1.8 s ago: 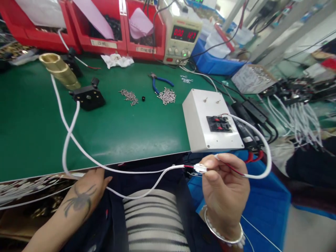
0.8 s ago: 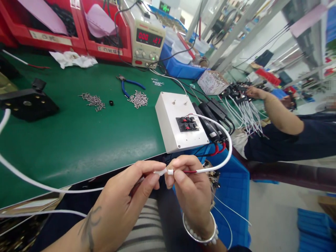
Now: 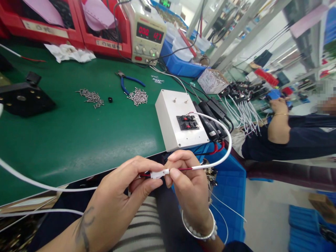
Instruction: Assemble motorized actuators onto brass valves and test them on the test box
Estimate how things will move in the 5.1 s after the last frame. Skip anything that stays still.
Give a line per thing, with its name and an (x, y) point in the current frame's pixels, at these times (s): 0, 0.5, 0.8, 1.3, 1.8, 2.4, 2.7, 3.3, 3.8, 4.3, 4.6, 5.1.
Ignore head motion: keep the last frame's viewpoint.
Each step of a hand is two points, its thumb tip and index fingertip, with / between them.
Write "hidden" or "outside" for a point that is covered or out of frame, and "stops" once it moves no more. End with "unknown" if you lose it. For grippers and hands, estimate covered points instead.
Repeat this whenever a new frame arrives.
white test lead with connector: (229, 139) (230, 138) (229, 139) (224, 142) (229, 144) (234, 146) (236, 146) (237, 146) (235, 146) (227, 143) (217, 145) (202, 153)
left hand: (155, 174)/(166, 174) (157, 171)/(161, 174) (153, 176)/(159, 179) (154, 176)/(161, 176) (155, 176)/(160, 179) (154, 172)/(156, 173) (156, 172)/(156, 172) (153, 173)/(160, 176) (151, 176)/(160, 180) (157, 168)/(155, 165) (159, 171)/(160, 174) (172, 186)/(165, 167)
right hand: (168, 167)/(170, 160) (164, 170)/(167, 160) (162, 172)/(163, 159) (165, 172)/(168, 161) (163, 174)/(169, 165) (165, 173)/(173, 164) (167, 172)/(176, 165) (166, 173)/(174, 166) (163, 176)/(173, 168) (211, 246)/(194, 239) (190, 88)/(187, 87) (178, 90)/(175, 100)

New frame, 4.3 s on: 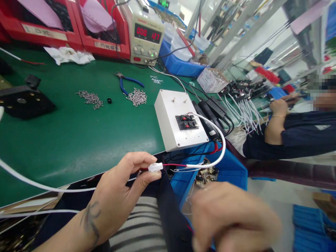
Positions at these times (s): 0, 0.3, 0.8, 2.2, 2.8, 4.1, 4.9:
black actuator with white cable: (26, 101) (26, 101) (26, 101) (135, 171) (136, 176) (128, 172) (129, 172)
white test lead with connector: (224, 141) (214, 143) (199, 152) stops
left hand: (155, 168)/(154, 165) (157, 170)/(158, 174) (170, 185)/(164, 166) (102, 191)/(98, 187) (102, 186)/(103, 185) (112, 201)/(105, 148) (98, 190)/(105, 145)
right hand: (208, 245)/(192, 238) (188, 87)/(185, 86) (176, 89)/(173, 99) (147, 160)/(131, 163) (145, 166)/(131, 163) (129, 187)/(123, 161) (134, 180)/(124, 158)

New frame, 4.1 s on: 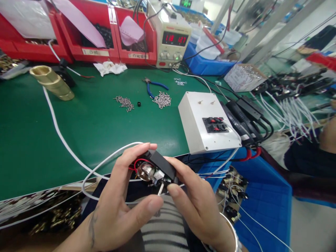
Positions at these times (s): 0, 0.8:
left hand: (152, 194)/(146, 147) (141, 182)/(147, 144)
right hand: (165, 184)/(160, 160) (170, 179)/(161, 157)

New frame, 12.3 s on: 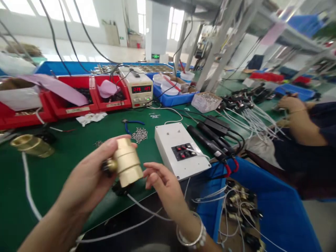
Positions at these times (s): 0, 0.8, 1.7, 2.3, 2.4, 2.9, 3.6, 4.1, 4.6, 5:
black actuator with white cable: (122, 188) (122, 188) (104, 172) (115, 183) (116, 185) (120, 186) (125, 174) (121, 162) (120, 160) (124, 160)
brass valve: hidden (157, 210) (134, 206) (137, 207) (138, 207) (137, 211) (139, 197) (133, 173) (131, 173) (135, 176)
right hand: (151, 172)/(143, 168) (162, 228)/(153, 185) (139, 214)/(128, 202) (132, 216)/(137, 193) (131, 217)/(137, 196) (131, 218)/(138, 203) (144, 187)/(135, 195) (148, 133)/(144, 135) (146, 135)/(144, 136) (131, 154)/(130, 156)

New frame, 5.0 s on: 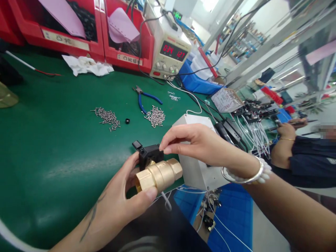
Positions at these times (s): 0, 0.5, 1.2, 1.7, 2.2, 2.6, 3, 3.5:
small silver screw: (161, 152) (155, 160) hidden hidden hidden hidden hidden hidden
right hand: (164, 148)/(162, 152) (159, 155)/(157, 160) (149, 104)/(143, 104) unknown

